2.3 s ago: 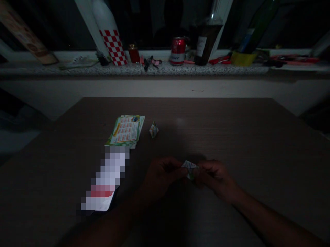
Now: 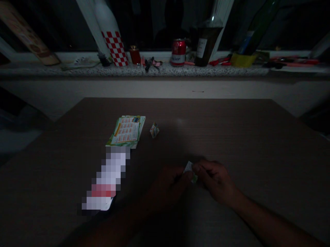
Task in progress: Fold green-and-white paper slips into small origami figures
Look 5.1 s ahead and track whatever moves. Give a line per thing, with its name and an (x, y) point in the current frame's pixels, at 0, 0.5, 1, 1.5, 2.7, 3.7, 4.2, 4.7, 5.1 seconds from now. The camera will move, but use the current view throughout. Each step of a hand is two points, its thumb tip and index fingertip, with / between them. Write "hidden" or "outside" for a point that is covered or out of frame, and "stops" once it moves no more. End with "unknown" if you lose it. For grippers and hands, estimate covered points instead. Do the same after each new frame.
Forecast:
small folded green-and-white paper piece: (190, 172) (187, 170) (184, 167) (191, 169) (190, 171) (190, 169) (189, 168) (187, 161) (188, 170)
left hand: (193, 173)/(185, 189) (192, 174)/(182, 189) (191, 172)/(184, 189) (189, 165)/(186, 185) (188, 168)/(190, 174) (189, 167)/(190, 177) (187, 164)/(183, 183) (188, 167)/(187, 182) (185, 165)/(185, 169)
right hand: (193, 167)/(201, 183) (191, 168)/(197, 182) (189, 169)/(192, 180) (196, 163)/(197, 181) (192, 164)/(197, 178) (191, 166)/(192, 177) (191, 163)/(196, 179) (195, 161)/(193, 170) (191, 165)/(189, 171)

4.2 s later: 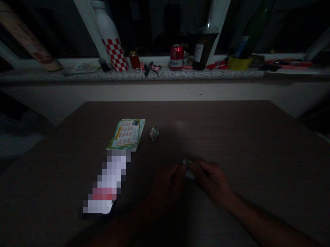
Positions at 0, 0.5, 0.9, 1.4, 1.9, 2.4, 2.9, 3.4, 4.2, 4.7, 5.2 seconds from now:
small folded green-and-white paper piece: (189, 169) (187, 163) (187, 172) (186, 175) (189, 182) (192, 186) (191, 182) (192, 172) (203, 170) (197, 179) (193, 176)
left hand: (186, 166)/(183, 184) (187, 169)/(186, 184) (185, 167)/(184, 171) (185, 166)/(182, 180) (187, 170)/(185, 181) (187, 174)/(186, 181) (184, 170)/(184, 179) (180, 167)/(179, 174) (196, 192)/(198, 193) (194, 179)/(193, 185) (191, 176)/(189, 183)
right hand: (190, 165)/(196, 180) (194, 163)/(193, 172) (190, 167)/(189, 173) (187, 172)/(190, 185) (188, 176)/(198, 189) (188, 174)/(193, 184) (190, 170)/(192, 180) (197, 159)/(196, 168) (208, 152)/(205, 160) (196, 163)/(194, 167) (195, 171)/(201, 186)

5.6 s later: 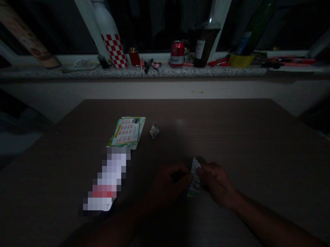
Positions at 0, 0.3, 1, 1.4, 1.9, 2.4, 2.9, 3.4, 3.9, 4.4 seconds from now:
small folded green-and-white paper piece: (195, 177) (193, 177) (192, 175) (191, 172) (191, 169) (190, 166) (187, 164) (190, 170) (189, 175) (188, 177)
left hand: (192, 177)/(190, 183) (192, 176)/(188, 182) (191, 172)/(188, 178) (190, 170)/(188, 177) (190, 167)/(187, 175) (188, 166)/(188, 173) (184, 164)/(185, 169) (190, 172)/(185, 176) (190, 171)/(185, 176) (188, 173)/(186, 174)
right hand: (197, 169)/(206, 185) (197, 169)/(204, 187) (194, 171)/(201, 192) (191, 175)/(202, 192) (190, 175)/(199, 191) (187, 179)/(193, 194) (191, 174)/(196, 189) (192, 173)/(198, 188) (190, 169)/(194, 174) (190, 170)/(190, 174)

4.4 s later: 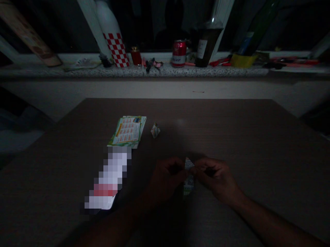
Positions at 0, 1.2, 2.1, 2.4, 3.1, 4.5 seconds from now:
small folded green-and-white paper piece: (189, 176) (187, 160) (188, 165) (188, 168) (187, 174) (186, 165)
left hand: (190, 173)/(187, 174) (188, 169)/(187, 171) (191, 168)/(188, 170) (189, 167)/(188, 170) (189, 169)/(186, 170) (185, 163)/(185, 166)
right hand: (191, 170)/(191, 174) (189, 170)/(191, 170) (190, 167)/(191, 169) (190, 168)/(191, 170) (190, 167)/(191, 168) (189, 170)/(185, 156)

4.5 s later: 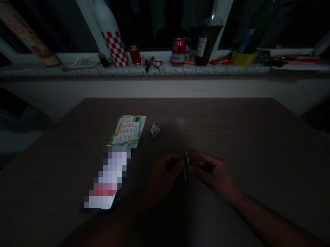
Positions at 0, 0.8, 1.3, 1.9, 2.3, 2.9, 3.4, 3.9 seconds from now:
left hand: (185, 163)/(184, 165) (188, 170)/(186, 159) (185, 167)/(181, 160) (188, 167)/(181, 164) (184, 166)/(180, 162) (183, 168)/(180, 162) (185, 168)/(180, 161) (187, 167)/(180, 159)
right hand: (188, 169)/(185, 156) (190, 165)/(190, 162) (190, 165)/(197, 168) (192, 167)/(196, 171) (191, 170)/(184, 164) (191, 168)/(185, 167) (190, 175)/(181, 165) (189, 173)/(181, 166)

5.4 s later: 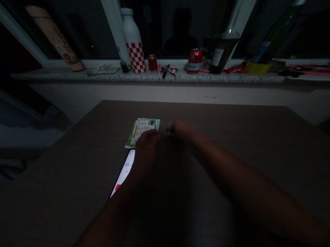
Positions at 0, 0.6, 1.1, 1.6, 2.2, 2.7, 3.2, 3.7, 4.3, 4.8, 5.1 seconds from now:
small folded green-and-white paper piece: (169, 129) hidden hidden hidden hidden (175, 132) stops
green-and-white printed paper slip: (144, 130) (144, 130) (146, 132) (148, 132) (191, 140) (206, 159) (204, 167) (206, 169) stops
right hand: (169, 135)/(171, 135) (167, 132)/(167, 134) (154, 143)/(156, 144) (158, 137)/(156, 139) (212, 145)/(211, 145) (222, 153)/(212, 151) (210, 161)/(206, 151) (206, 166)/(208, 154) (211, 163)/(211, 152) stops

